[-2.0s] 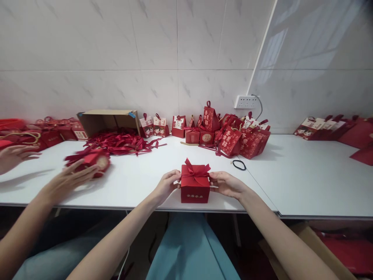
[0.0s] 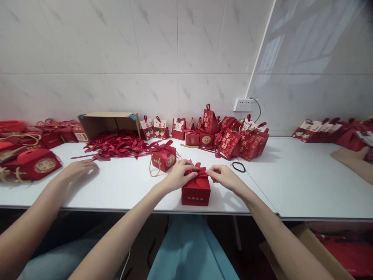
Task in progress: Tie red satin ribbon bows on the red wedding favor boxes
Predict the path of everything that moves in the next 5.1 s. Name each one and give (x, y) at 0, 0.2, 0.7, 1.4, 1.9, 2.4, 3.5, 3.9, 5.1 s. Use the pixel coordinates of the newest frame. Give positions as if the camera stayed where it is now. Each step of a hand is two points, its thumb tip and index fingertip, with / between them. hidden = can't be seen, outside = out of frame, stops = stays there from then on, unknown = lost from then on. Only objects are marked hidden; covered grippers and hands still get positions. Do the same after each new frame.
left hand: (196, 173)/(200, 170) (196, 173)/(199, 171) (195, 173)/(199, 171) (195, 173)/(199, 171) (196, 172)/(199, 170) (195, 171)/(200, 169) (185, 170)/(182, 180) (187, 171)/(186, 182) (197, 176)/(205, 174)
right hand: (205, 171)/(207, 176) (206, 172)/(203, 172) (203, 167)/(202, 164) (204, 168)/(202, 167) (205, 174)/(204, 175) (203, 168)/(214, 179) (207, 173)/(214, 186) (213, 178)/(220, 190) (201, 160)/(204, 169)

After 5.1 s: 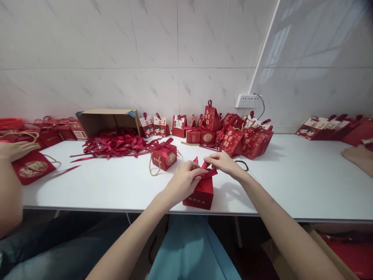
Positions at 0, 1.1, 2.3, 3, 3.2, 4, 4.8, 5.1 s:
red favor box with satin bow: (199, 190) (199, 186) (192, 184) (197, 188) stops
left hand: (199, 176)/(207, 174) (203, 198)/(188, 171) (181, 167)/(176, 166) (188, 196)/(190, 189) (190, 200)/(193, 180) (199, 177)/(198, 180) stops
right hand: (203, 159)/(206, 168) (209, 169)/(208, 176) (194, 196)/(208, 164) (203, 207)/(214, 168) (217, 196)/(219, 185) (215, 198)/(219, 218) (187, 201)/(184, 217) (185, 208)/(181, 225)

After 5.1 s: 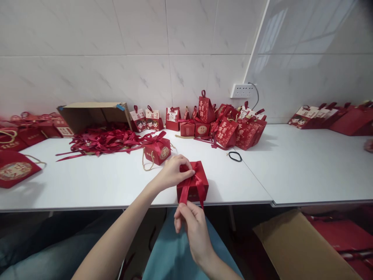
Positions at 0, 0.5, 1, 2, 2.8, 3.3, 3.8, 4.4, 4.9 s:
left hand: (194, 171)/(191, 173) (187, 162)/(187, 161) (180, 163)/(177, 169) (189, 166)/(191, 170) (192, 170)/(192, 172) (192, 170)/(192, 173) (182, 166)/(180, 164) (180, 167)/(177, 176) (181, 168)/(177, 176)
right hand: (178, 202)/(175, 219) (198, 154)/(211, 168) (199, 162)/(200, 170) (195, 186)/(187, 183) (211, 185)/(213, 192) (217, 187)/(228, 202) (189, 154)/(200, 167) (201, 162)/(205, 171) (202, 163)/(205, 165)

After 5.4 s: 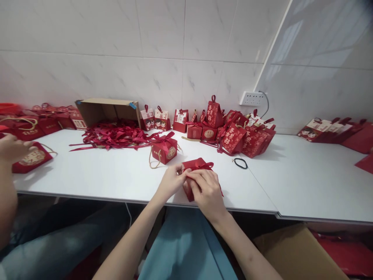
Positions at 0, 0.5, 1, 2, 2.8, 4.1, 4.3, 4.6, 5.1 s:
red favor box with satin bow: (196, 178) (194, 182) (196, 184) (209, 187) (287, 211) hidden hidden hidden hidden
left hand: (189, 170)/(183, 176) (190, 166)/(180, 174) (186, 161)/(180, 171) (171, 188)/(173, 195) (259, 194)/(251, 203) (230, 196)/(249, 189) stops
right hand: (189, 179)/(185, 174) (196, 199)/(187, 199) (215, 194)/(219, 174) (212, 199)/(231, 170) (283, 232)/(338, 203) unknown

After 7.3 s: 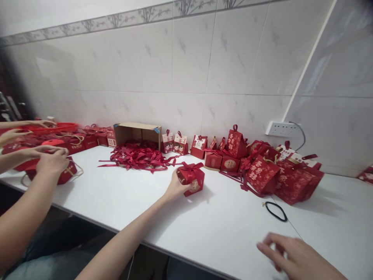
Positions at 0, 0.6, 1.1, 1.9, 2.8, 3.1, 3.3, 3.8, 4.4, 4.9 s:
red favor box with bow and gold cord: (191, 180) (216, 179) (214, 178) (213, 177) (214, 180) (212, 180) (213, 182) (214, 181) stops
left hand: (193, 184)/(186, 168) (215, 190)/(210, 163) (211, 175)/(207, 164) (208, 175)/(206, 164) (198, 167)/(206, 164) (210, 176)/(204, 165) (211, 178)/(208, 166) (210, 177)/(207, 178) stops
right hand: (256, 241)/(266, 258) (222, 181)/(226, 176) (220, 191)/(222, 175) (219, 191)/(223, 175) (218, 192)/(224, 171) (218, 194)/(222, 172) (221, 187)/(224, 178) (224, 185)/(225, 188) (229, 178)/(230, 188) (230, 179)/(231, 188)

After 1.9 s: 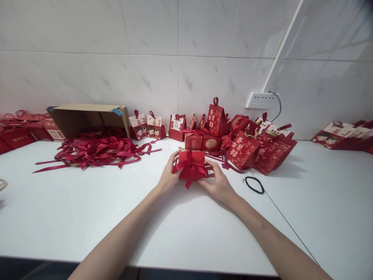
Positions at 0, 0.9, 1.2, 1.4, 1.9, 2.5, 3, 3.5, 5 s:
red favor box with bow and gold cord: (192, 166) (192, 169) (190, 170) (192, 172) (193, 171) (196, 171) (196, 171) (197, 170) (196, 183)
left hand: (185, 164)/(183, 152) (172, 158)/(182, 151) (188, 165)/(180, 152) (189, 168)/(184, 153) (188, 167)/(184, 168) (187, 165)/(185, 166) (187, 165)/(186, 167) (187, 167)/(187, 168) (191, 170)/(194, 158)
right hand: (199, 181)/(203, 161) (198, 181)/(204, 156) (198, 184)/(201, 159) (201, 176)/(204, 165) (204, 173)/(205, 177) (210, 165)/(211, 175) (210, 165)/(212, 175) (210, 165)/(213, 176) (195, 189)/(191, 191)

